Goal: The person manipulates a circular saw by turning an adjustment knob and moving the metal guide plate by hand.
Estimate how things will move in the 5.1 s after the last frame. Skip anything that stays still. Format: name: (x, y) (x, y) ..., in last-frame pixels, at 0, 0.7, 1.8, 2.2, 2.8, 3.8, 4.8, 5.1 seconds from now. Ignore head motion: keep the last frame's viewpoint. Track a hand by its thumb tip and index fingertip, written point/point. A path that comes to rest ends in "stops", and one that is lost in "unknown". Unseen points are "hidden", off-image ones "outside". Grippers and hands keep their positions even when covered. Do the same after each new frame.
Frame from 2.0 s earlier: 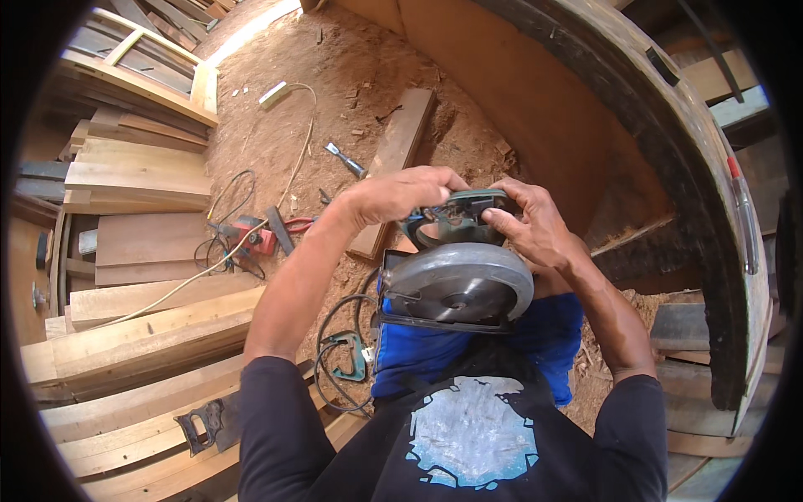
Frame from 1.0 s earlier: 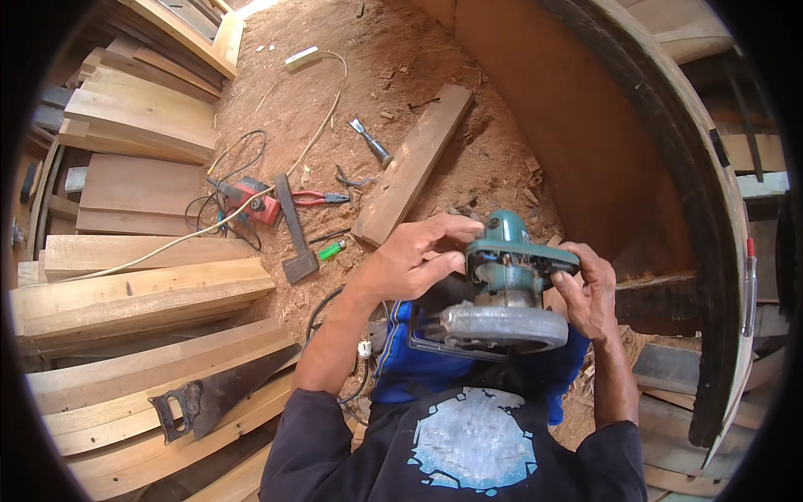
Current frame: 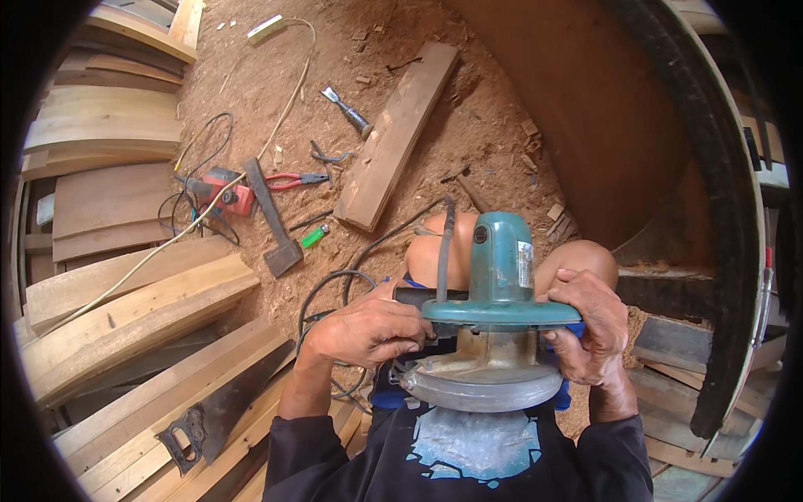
green circular saw with metal guard: (489, 324) (489, 323) (489, 325) (491, 321) (447, 330) (358, 358) (485, 309) (479, 328)
left hand: (414, 349)/(425, 340) (418, 244)/(415, 216) (453, 335)/(455, 250) (501, 300)/(502, 260) (390, 321)/(380, 279) (266, 384)/(246, 338) (537, 251)/(531, 217) (539, 282)/(535, 237)
right hand: (541, 329)/(550, 295) (540, 327)/(550, 294) (534, 327)/(545, 292) (517, 302)/(522, 262) (558, 276)/(559, 243) (484, 283)/(484, 271) (553, 263)/(546, 220) (552, 288)/(544, 248)

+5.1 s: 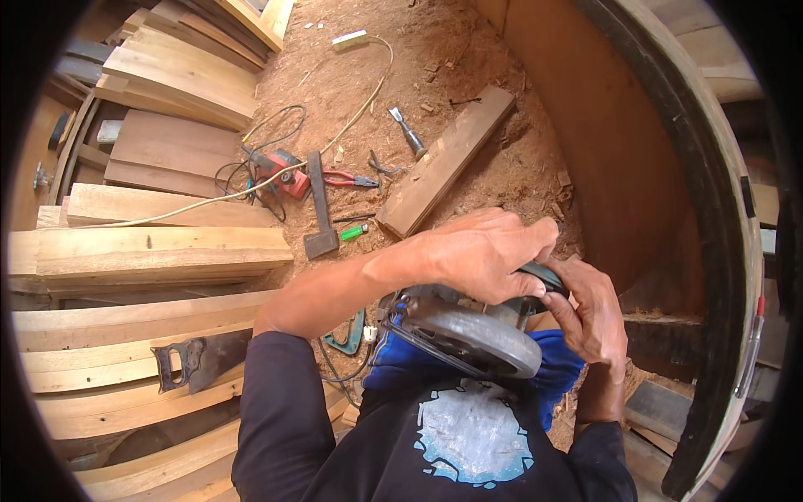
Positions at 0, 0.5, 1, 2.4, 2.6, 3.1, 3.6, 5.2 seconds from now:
green circular saw with metal guard: (474, 320) (490, 313) (490, 335) (502, 320) (503, 320) (502, 318) (501, 318) (497, 311)
green plastic handle cover: (353, 336) (353, 336) (353, 336) (344, 311) (323, 311) (288, 269) (381, 308) hidden
left hand: (532, 290)/(535, 252) (423, 260)/(427, 235) (431, 302)/(450, 281) (354, 330)/(336, 320) (335, 324)/(321, 317) (267, 253)/(288, 244) (398, 271)/(404, 286) (457, 294)/(465, 270)
right hand: (543, 299)/(541, 264) (550, 321)/(548, 298) (556, 341)/(561, 322) (562, 324)/(562, 303) (563, 322)/(564, 301) (561, 321)/(562, 298) (560, 320)/(562, 296) (549, 310)/(554, 283)

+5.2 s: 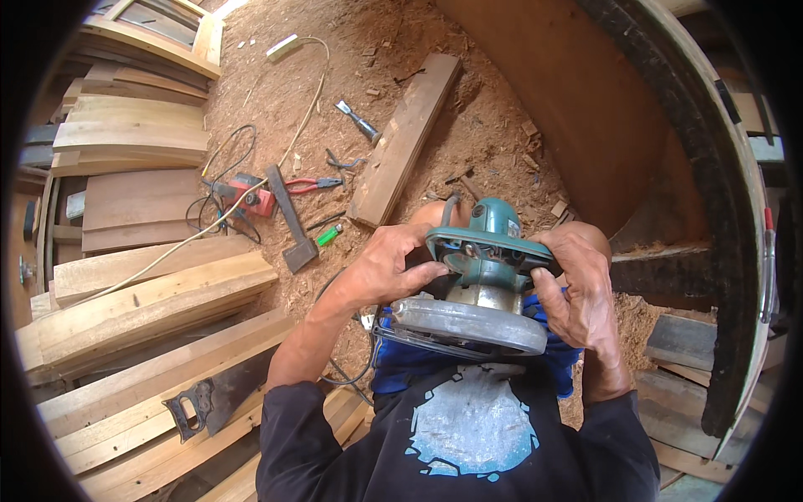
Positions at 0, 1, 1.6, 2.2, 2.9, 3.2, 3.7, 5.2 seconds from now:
green circular saw with metal guard: (482, 284) (484, 286) (480, 283) (487, 283) (480, 279) (484, 276) (502, 279) (520, 280)
left hand: (437, 275)/(440, 248) (421, 275)/(440, 260) (422, 285)/(449, 271) (448, 275)/(444, 255) (438, 266)/(450, 249) (441, 262)/(452, 243) (466, 264)/(479, 240) (495, 259)/(509, 230)
right hand: (537, 271)/(536, 241) (541, 270)/(537, 240) (543, 269)/(539, 241) (547, 270)/(551, 240) (532, 263)/(534, 221) (536, 257)/(536, 218) (563, 267)/(564, 239) (575, 294)/(580, 276)

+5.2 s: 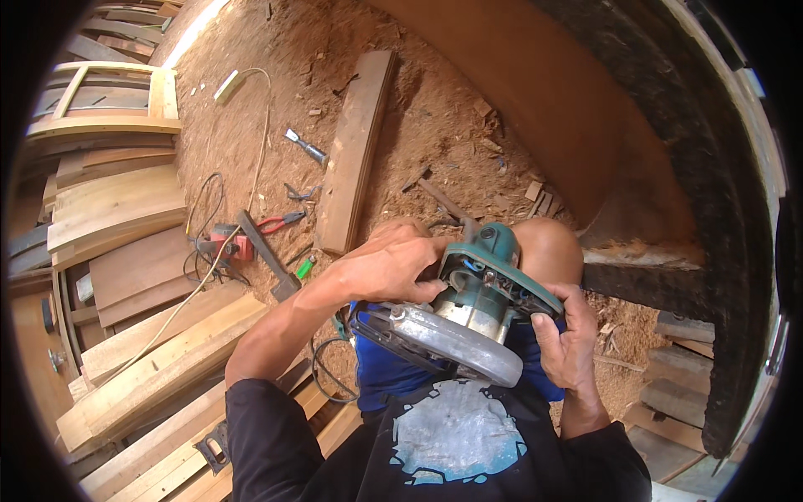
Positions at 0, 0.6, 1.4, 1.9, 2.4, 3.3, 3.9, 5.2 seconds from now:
green circular saw with metal guard: (467, 307) (469, 304) (469, 300) (473, 306) (479, 304) (462, 300) (465, 300) (457, 322)
green plastic handle cover: (341, 325) (341, 325) (341, 325) (341, 325) (347, 298) (176, 353) (245, 268) (552, 144)
left hand: (437, 288)/(453, 249) (436, 282)/(437, 254) (435, 271)/(441, 240) (316, 263)/(308, 251) (347, 298)/(340, 279) (217, 245)/(239, 220) (309, 179)/(332, 163) (450, 255)/(460, 215)

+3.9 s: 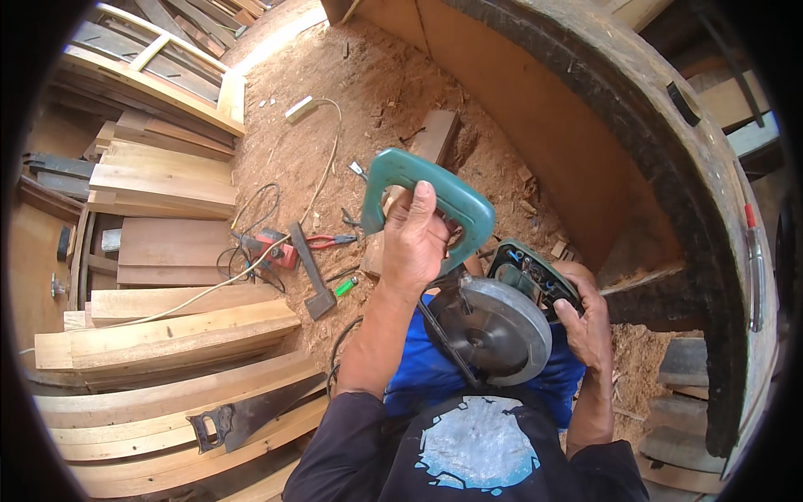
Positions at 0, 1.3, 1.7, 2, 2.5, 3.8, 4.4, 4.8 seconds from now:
green circular saw with metal guard: (502, 316) (504, 315) (505, 311) (508, 311) (504, 313) (505, 310) (517, 304) (515, 303)
green plastic handle cover: (433, 191) (580, 184) (563, 248) (557, 251) (543, 259) (546, 272) (558, 272) (555, 270)
left hand: (416, 185)/(434, 179) (507, 260)/(513, 236) (490, 239)/(499, 219) (492, 242)/(503, 229) (493, 246)/(502, 232) (460, 273)/(475, 252) (471, 276)/(486, 247) (466, 274)/(479, 245)
right hand: (558, 299)/(557, 278) (619, 249)/(617, 230) (601, 288)/(599, 275) (586, 292)/(582, 273) (570, 304)/(572, 281) (554, 319)/(560, 287) (563, 322)/(572, 305) (562, 320)/(570, 304)

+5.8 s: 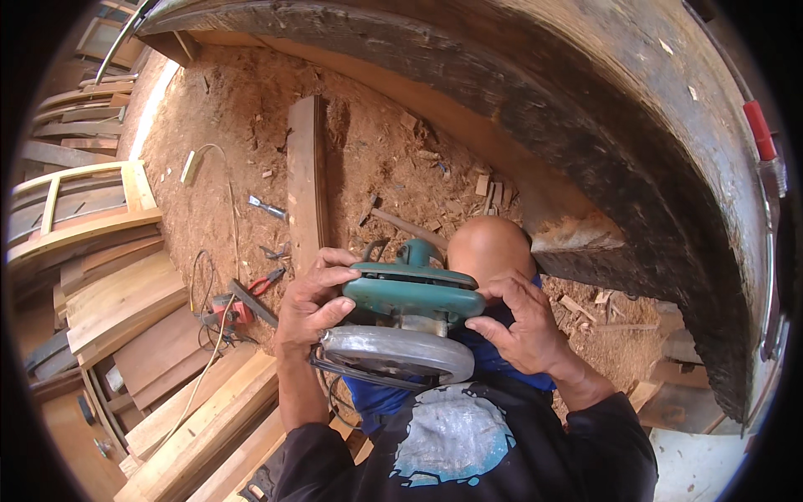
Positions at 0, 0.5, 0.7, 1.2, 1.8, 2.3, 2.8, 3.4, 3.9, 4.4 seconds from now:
green circular saw with metal guard: (404, 323) (376, 377) (363, 381) (391, 360) (416, 356) (415, 359) (412, 362) (412, 360) (402, 364) (390, 380)
green plastic handle cover: (413, 297) (374, 375) (361, 376) (399, 323) (428, 318) (426, 324) (421, 327) (421, 323) (410, 329) (400, 357)
left hand: (353, 310)/(355, 274) (318, 396)/(314, 371) (313, 397)/(307, 369) (340, 336)/(332, 311) (377, 331)/(368, 315) (374, 342)/(362, 315) (365, 331)/(363, 311) (370, 344)/(366, 317) (354, 348)/(354, 315) (368, 380)/(358, 336)
right hand: (471, 327)/(479, 299) (430, 373)/(415, 321) (419, 373)/(392, 327) (464, 325)/(441, 283) (488, 317)/(473, 277) (488, 324)/(484, 280) (482, 325)/(479, 283) (486, 323)/(476, 286) (466, 329)/(481, 285) (456, 358)/(473, 309)

